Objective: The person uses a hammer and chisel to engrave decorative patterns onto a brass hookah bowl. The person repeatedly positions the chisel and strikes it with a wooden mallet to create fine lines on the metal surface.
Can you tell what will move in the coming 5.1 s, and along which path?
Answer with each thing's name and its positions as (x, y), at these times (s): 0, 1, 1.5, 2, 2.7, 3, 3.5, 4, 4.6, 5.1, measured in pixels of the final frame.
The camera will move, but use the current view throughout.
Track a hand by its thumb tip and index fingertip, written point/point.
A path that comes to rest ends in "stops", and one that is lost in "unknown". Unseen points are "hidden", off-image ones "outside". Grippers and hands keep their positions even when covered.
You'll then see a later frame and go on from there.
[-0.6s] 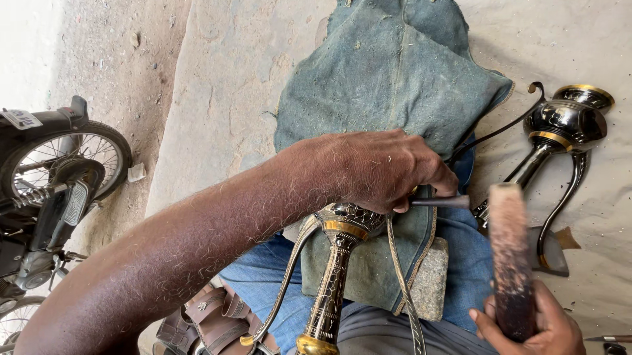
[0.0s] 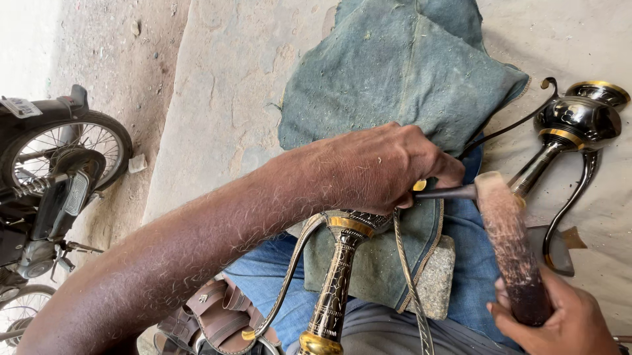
steel engraving chisel: (440, 193) (398, 163) (436, 168) (443, 193) (450, 198) (445, 189) (443, 186) (425, 155) (394, 145) (420, 152)
wooden mallet stick: (513, 251) (615, 97) (588, 271) (582, 272) (530, 266) (561, 261) (569, 244) (561, 176) (597, 71) (614, 164)
left hand: (413, 209)/(455, 185) (391, 191)/(398, 153) (411, 183)/(442, 163) (413, 213)/(457, 188) (426, 209)/(466, 199) (415, 206)/(455, 190) (412, 204)/(444, 190) (407, 171)/(427, 152) (387, 176)/(391, 143) (400, 178)/(423, 143)
right hand: (497, 303)/(508, 281) (550, 199)/(568, 185) (515, 281)/(533, 254) (505, 299)/(520, 285) (486, 313)/(504, 299) (494, 300)/(510, 287) (495, 304)/(511, 279) (534, 241)/(549, 194) (552, 179)/(558, 130) (537, 228)/(561, 200)

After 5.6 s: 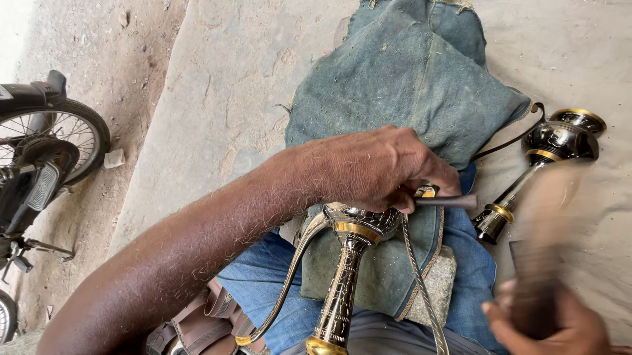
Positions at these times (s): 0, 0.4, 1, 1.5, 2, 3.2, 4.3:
steel engraving chisel: (440, 201) (442, 224) (413, 155) (405, 149) (381, 147) (385, 151) (415, 169)
wooden mallet stick: (540, 251) (589, 321) (594, 193) (560, 115) (550, 65) (499, 114) (596, 110)
left hand: (411, 214)/(454, 197) (426, 219)/(465, 219) (404, 177)/(413, 145) (395, 178)/(408, 139) (383, 176)/(374, 142) (391, 178)/(382, 145) (403, 196)/(409, 167)
right hand: (491, 308)/(516, 282) (480, 316)/(500, 303) (540, 255)/(569, 218) (548, 201)/(549, 152) (528, 143)/(520, 81) (549, 165)/(523, 99) (542, 192)/(547, 155)

